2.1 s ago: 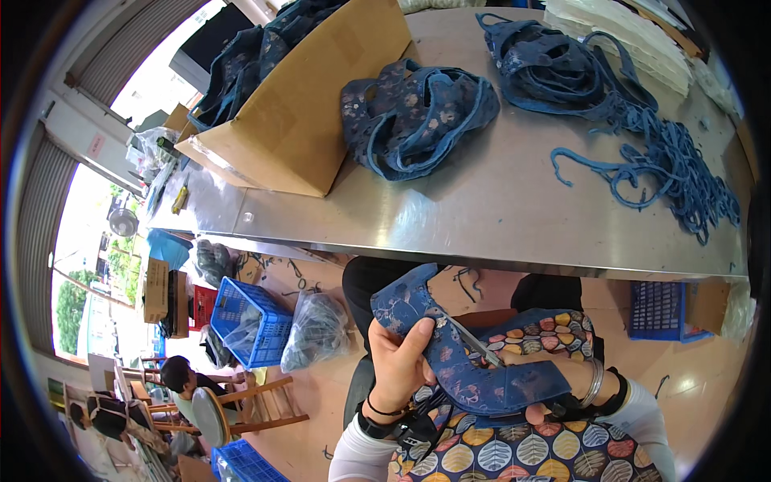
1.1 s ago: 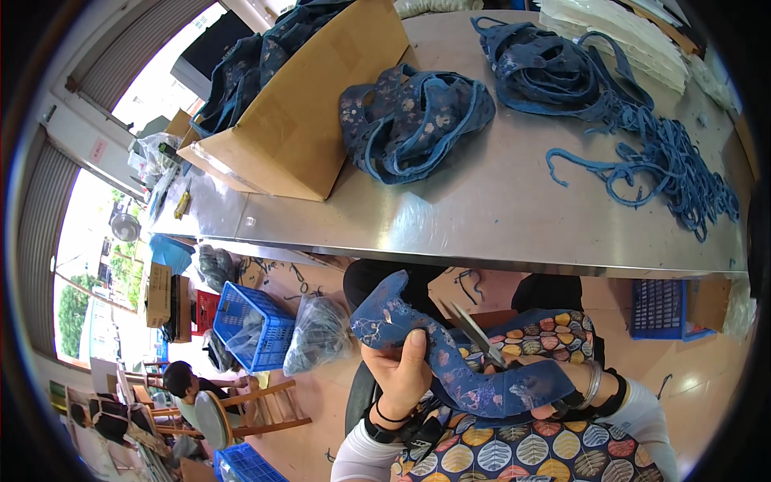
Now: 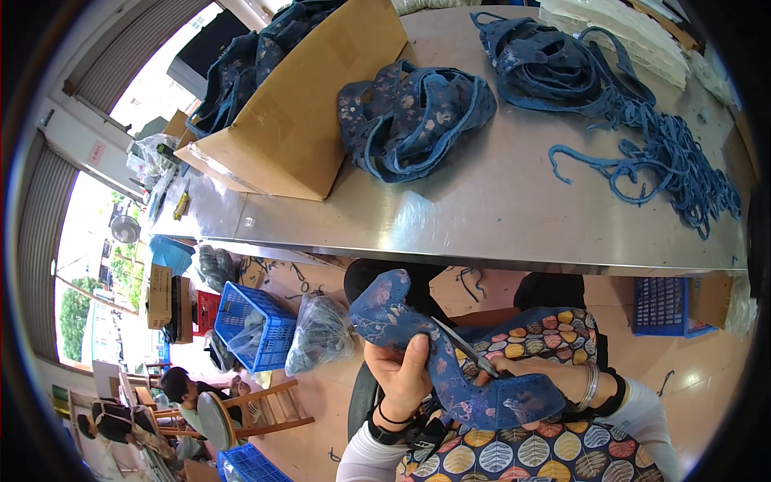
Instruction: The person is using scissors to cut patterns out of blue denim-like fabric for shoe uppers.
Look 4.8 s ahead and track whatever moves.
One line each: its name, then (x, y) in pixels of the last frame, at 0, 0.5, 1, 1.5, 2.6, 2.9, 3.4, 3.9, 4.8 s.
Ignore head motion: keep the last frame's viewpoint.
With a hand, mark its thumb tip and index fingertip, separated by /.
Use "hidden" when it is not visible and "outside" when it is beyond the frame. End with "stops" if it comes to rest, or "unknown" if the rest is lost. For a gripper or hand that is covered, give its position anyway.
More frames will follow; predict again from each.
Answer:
black-handled scissors: (482, 361) (480, 361) (481, 361) (479, 357) (532, 339) (517, 347) (466, 313) (444, 309) (467, 303)
blue floral shoe upper: (448, 376) (445, 377) (449, 377) (448, 378) (363, 355) (363, 349) (375, 336) (399, 351) (420, 353)
left hand: (420, 339)/(401, 316) (421, 339)/(403, 313) (430, 346)/(417, 324) (428, 343)/(417, 323) (364, 360)/(360, 322) (362, 362)/(362, 348) (381, 344)/(379, 338) (388, 348)/(397, 339) (416, 372)/(419, 351)
right hand: (509, 391)/(487, 375) (500, 379)/(490, 374) (504, 379)/(480, 365) (500, 375)/(482, 366) (516, 379)/(522, 341) (511, 374)/(524, 341) (454, 333)/(465, 339) (425, 339)/(435, 327) (442, 326)/(450, 320)

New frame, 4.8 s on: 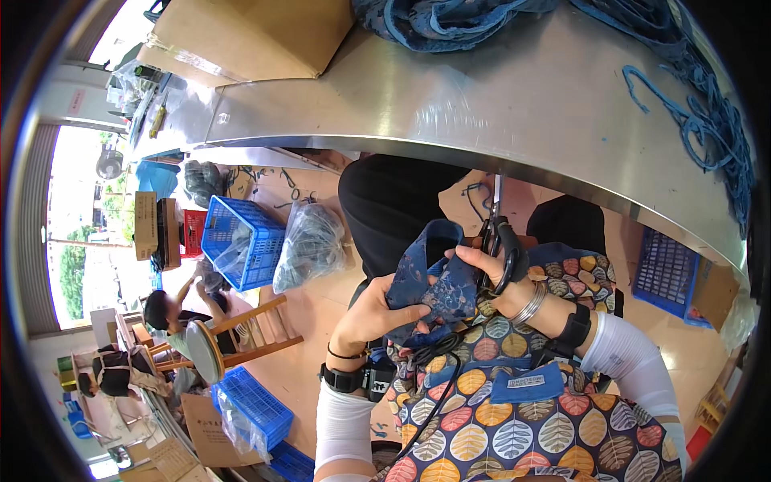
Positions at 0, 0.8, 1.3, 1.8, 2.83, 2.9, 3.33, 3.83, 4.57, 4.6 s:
black-handled scissors: (498, 227) (525, 229) (506, 258) (495, 272) (543, 339) (543, 340) (560, 337) (563, 341) (568, 361) (569, 363)
blue floral shoe upper: (434, 284) (462, 264) (462, 273) (432, 269) (439, 292) (438, 293) (436, 293) (433, 291) (420, 286) (420, 287)
left hand: (428, 309)/(433, 281) (473, 286)/(467, 281) (464, 273)/(453, 270) (457, 282)/(465, 275) (475, 312)/(467, 297) (474, 313)/(468, 299) (481, 324)/(472, 309) (480, 325)/(464, 311) (468, 367)/(449, 268) (468, 371)/(450, 271)
right hand: (464, 252)/(473, 245) (500, 254)/(499, 252) (489, 296)/(499, 271) (491, 300)/(496, 278) (549, 396)/(536, 327) (547, 391)/(545, 336) (561, 385)/(559, 341) (569, 403)/(574, 346) (570, 417)/(574, 364) (569, 420)/(575, 366)

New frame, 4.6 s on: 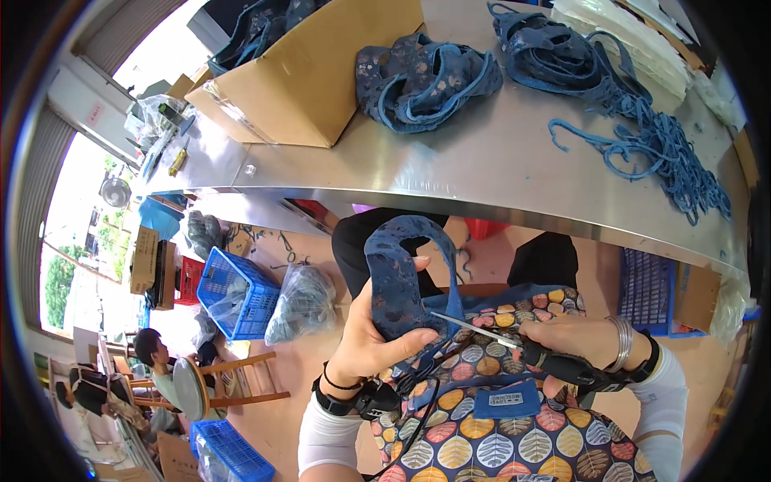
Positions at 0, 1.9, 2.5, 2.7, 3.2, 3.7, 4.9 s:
black-handled scissors: (525, 347) (625, 16) (576, 87) (577, 90) (599, 85) (600, 223) (614, 238)
blue floral shoe upper: (398, 289) (542, 45) (549, 53) stops
blue floral shoe upper: (430, 83) (430, 83) (396, 34) outside (513, 142) (503, 149) (523, 239)
left hand: (433, 337)/(415, 265) outside outside outside (496, 117)/(504, 126) (492, 88)/(500, 91) (481, 160)/(470, 159)
right hand: (536, 396)/(533, 353) (610, 30)/(614, 37) (559, 93)/(560, 95) (560, 92)/(555, 100) (565, 103)/(573, 100) (607, 256)/(587, 247) (649, 278)/(601, 266)

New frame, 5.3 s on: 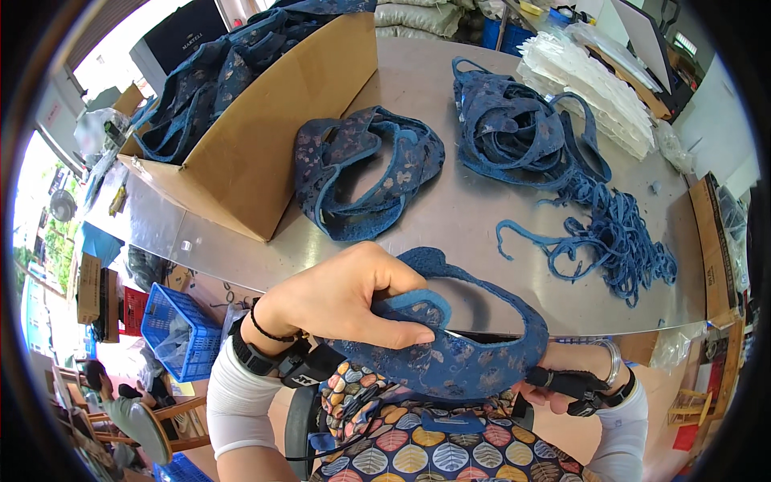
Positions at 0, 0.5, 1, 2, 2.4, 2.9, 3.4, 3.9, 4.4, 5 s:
black-handled scissors: (536, 376) (535, 375) (534, 376) (534, 380) (527, 371) (538, 377) (533, 376) (511, 367) (518, 374) (529, 374)
blue floral shoe upper: (455, 363) (455, 362) (456, 364) (460, 367) (461, 344) (464, 368) (464, 367) (469, 332) (482, 338) (483, 337)
left hand: (420, 337)/(406, 327) (423, 338)/(408, 327) (425, 341)/(419, 331) (434, 339)/(430, 334) (442, 326)/(442, 315) (434, 345)/(432, 338) (442, 345)/(435, 335) (452, 316)/(449, 310) (470, 324)/(465, 319) (471, 319)/(473, 317)
right hand: (535, 424)/(515, 390) (539, 399)/(530, 392) (551, 426)/(524, 386) (548, 426)/(538, 392) (537, 413)/(518, 373) (570, 419)/(536, 387) (545, 422)/(532, 386) (502, 419)/(496, 366) (508, 409)/(470, 357) (511, 397)/(469, 348)

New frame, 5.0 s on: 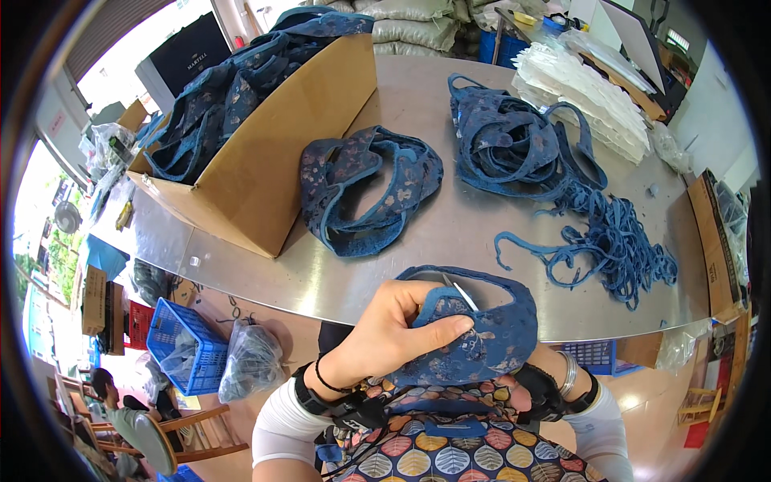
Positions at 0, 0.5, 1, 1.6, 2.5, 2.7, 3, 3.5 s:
black-handled scissors: (528, 377) (540, 375) (543, 372) (543, 369) (518, 373) stops
blue floral shoe upper: (479, 341) (472, 347) (464, 353) (464, 357) (465, 346) (466, 344) (473, 334) (476, 338)
left hand: (469, 325)/(471, 324) (465, 330)/(467, 325) (448, 335)/(453, 328) (448, 344)/(447, 337) (439, 333)/(428, 326) (444, 332)/(428, 328) (459, 325)/(442, 323) (462, 329)/(453, 325)
right hand: (511, 400)/(469, 355) (516, 373)/(449, 316) (496, 342)/(439, 302) (481, 312)/(435, 296) (514, 407)/(523, 392) (511, 409)/(513, 390) (501, 410)/(495, 384) (493, 397)/(494, 388)

